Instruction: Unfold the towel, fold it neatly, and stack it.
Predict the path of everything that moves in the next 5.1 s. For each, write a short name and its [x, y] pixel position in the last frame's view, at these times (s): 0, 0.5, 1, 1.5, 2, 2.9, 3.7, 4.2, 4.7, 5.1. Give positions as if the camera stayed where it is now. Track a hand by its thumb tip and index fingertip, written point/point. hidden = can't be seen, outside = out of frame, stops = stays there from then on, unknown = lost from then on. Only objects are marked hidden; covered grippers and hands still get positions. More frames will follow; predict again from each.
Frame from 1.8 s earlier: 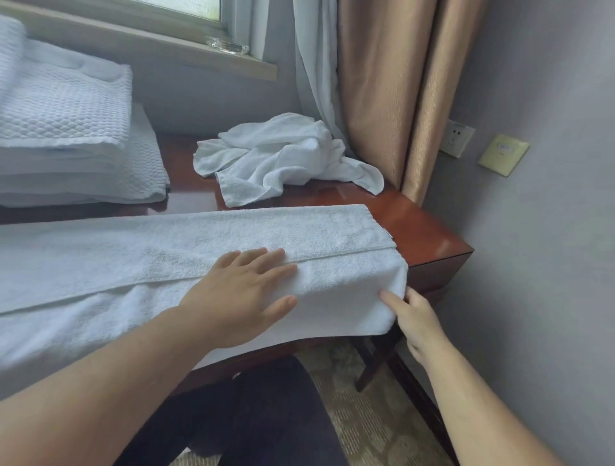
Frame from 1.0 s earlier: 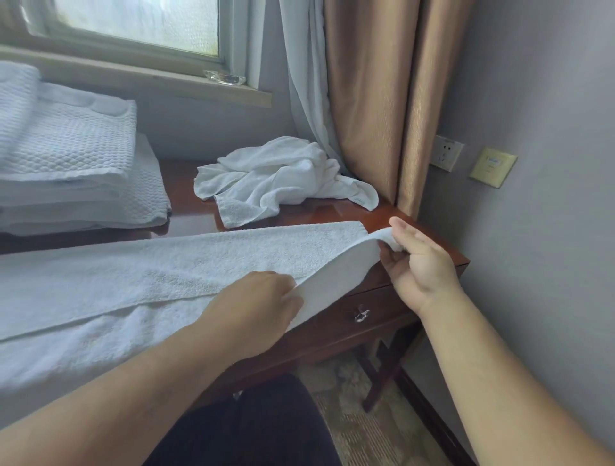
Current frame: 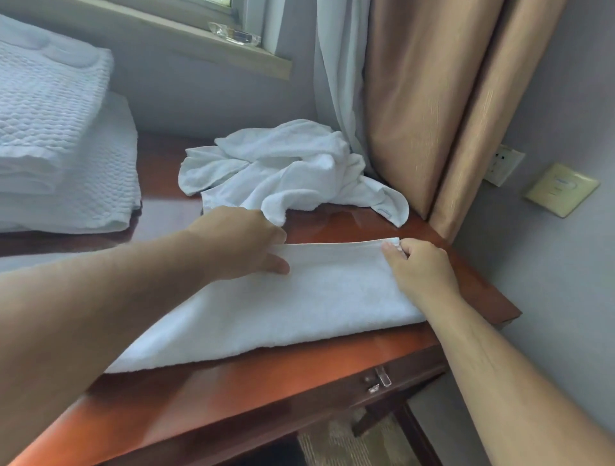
white towel with red flower logo: [183, 331] [157, 333] [64, 332] [108, 309] [42, 267] [38, 335] [88, 325] [189, 279] [168, 292] [139, 293]
left hand: [288, 265]/[263, 250] [264, 262]/[256, 238] [67, 287]/[51, 299] outside outside outside outside outside outside outside
right hand: [390, 241]/[411, 269] [365, 249]/[379, 255] [117, 310]/[148, 319] outside outside outside outside/[20, 247] outside/[19, 268] outside outside

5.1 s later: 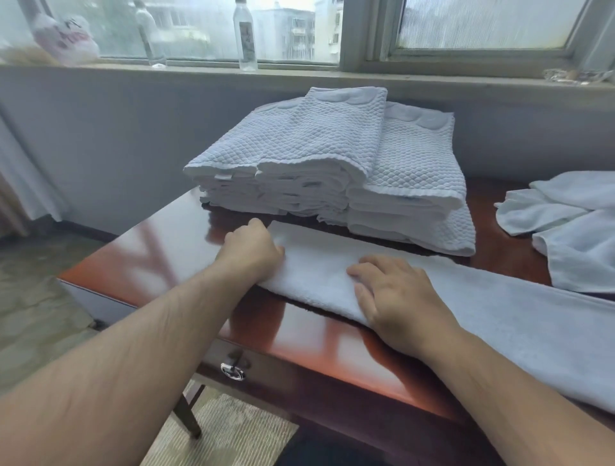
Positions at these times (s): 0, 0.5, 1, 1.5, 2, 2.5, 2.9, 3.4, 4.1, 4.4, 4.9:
white towel with red flower logo: [509, 317] [515, 326] [607, 343] [591, 338] [585, 343] [470, 347] [455, 342] [561, 320] outside outside outside
left hand: [276, 244]/[255, 232] [273, 248]/[258, 233] [438, 258]/[419, 199] [337, 245]/[356, 236] [348, 253]/[356, 227] [349, 257]/[366, 234] [373, 265]/[376, 236] [468, 254]/[482, 230] outside outside [607, 343]/[583, 295]
right hand: [358, 282]/[346, 268] [362, 283]/[349, 275] [459, 221]/[380, 251] [400, 227]/[385, 246] [446, 228]/[439, 227] [396, 257]/[396, 268] [419, 248]/[418, 261] outside outside outside outside

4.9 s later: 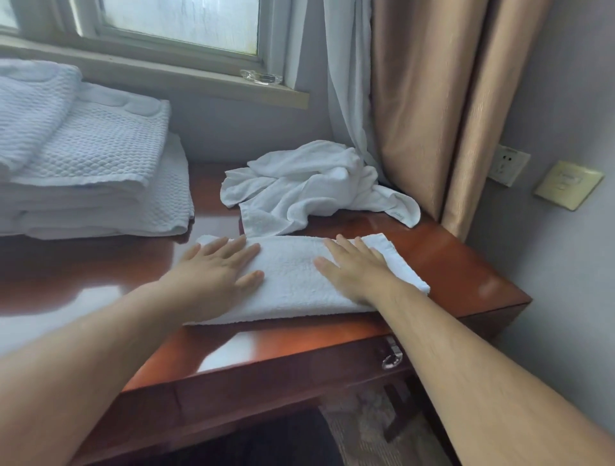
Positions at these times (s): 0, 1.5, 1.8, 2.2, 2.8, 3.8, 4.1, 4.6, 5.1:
white towel with red flower logo: [296, 277] [136, 285] [65, 280] [31, 195] [101, 145] [131, 159] [138, 164] [141, 156] [146, 160]
left hand: [261, 270]/[259, 241] outside outside unknown
right hand: [317, 257]/[326, 238] outside outside outside outside [140, 104]/[148, 115] [142, 112]/[141, 122] [144, 105]/[141, 109] [148, 97]/[160, 92]

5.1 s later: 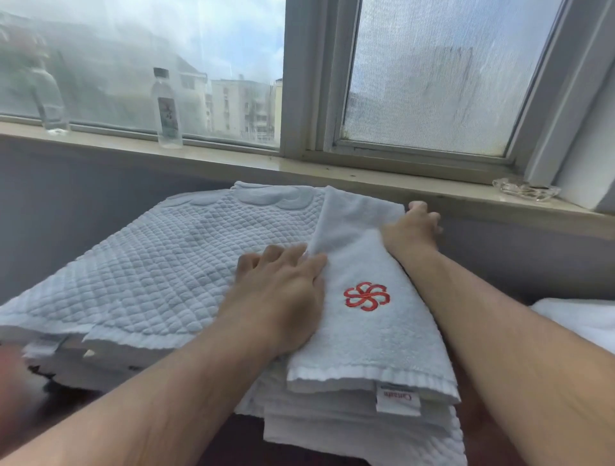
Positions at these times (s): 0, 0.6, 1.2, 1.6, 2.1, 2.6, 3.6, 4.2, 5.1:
white towel with red flower logo: [365, 286] [371, 287] [361, 274] [344, 259] stops
white towel with blue logo: [584, 312] [584, 312] [584, 312] [584, 312] [584, 312] [584, 312] [572, 307] outside outside
left hand: [323, 264]/[327, 246] [319, 272]/[318, 252] [359, 357]/[338, 299] [560, 450]/[524, 375] outside/[603, 425] [605, 423]/[611, 450] outside outside/[604, 415] outside/[561, 382]
right hand: [392, 223]/[402, 215] [327, 217]/[320, 208] [403, 311]/[397, 284] outside outside outside outside outside outside

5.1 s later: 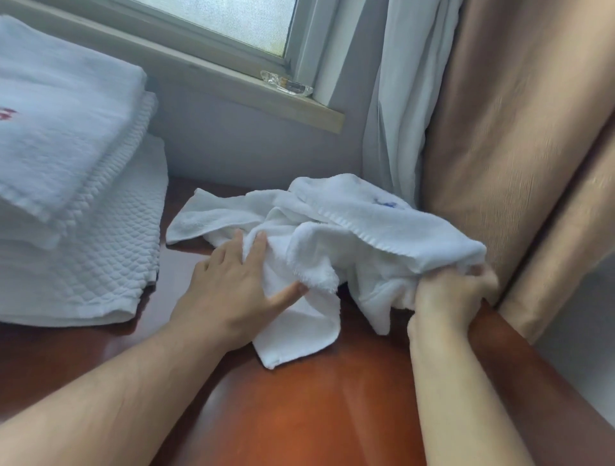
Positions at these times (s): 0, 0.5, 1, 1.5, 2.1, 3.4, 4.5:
white towel with blue logo: [389, 240] [390, 236] [353, 247] [305, 344] [262, 404] outside outside
crumpled white towel: [293, 269] [280, 244] [267, 223] [293, 228] stops
left hand: [306, 280]/[262, 227] [324, 327]/[332, 272] [279, 267]/[279, 249] [292, 300]/[301, 279] [254, 382]/[249, 369] outside outside
right hand: [451, 239]/[464, 237] [406, 226]/[376, 233] [376, 260]/[383, 263] [366, 346]/[342, 315] [384, 228]/[329, 235] outside [263, 409]/[287, 358]

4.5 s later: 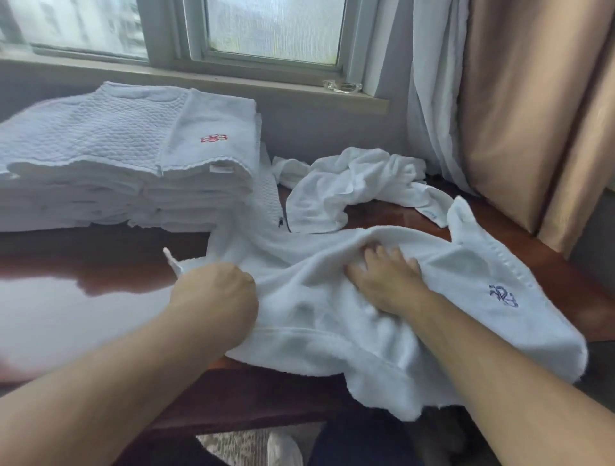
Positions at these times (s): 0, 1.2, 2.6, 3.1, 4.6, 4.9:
white towel with blue logo: [365, 307] [303, 307] [305, 317] [333, 319] [342, 307] [336, 304]
left hand: [228, 296]/[227, 307] [208, 251]/[213, 246] [346, 289]/[342, 258] [352, 288]/[339, 249] [334, 225]/[329, 209] [331, 224]/[328, 216]
right hand: [350, 263]/[360, 256] [312, 245]/[326, 240] [403, 246]/[413, 242] [434, 239]/[453, 245] [452, 208]/[453, 218] [452, 206]/[446, 212]

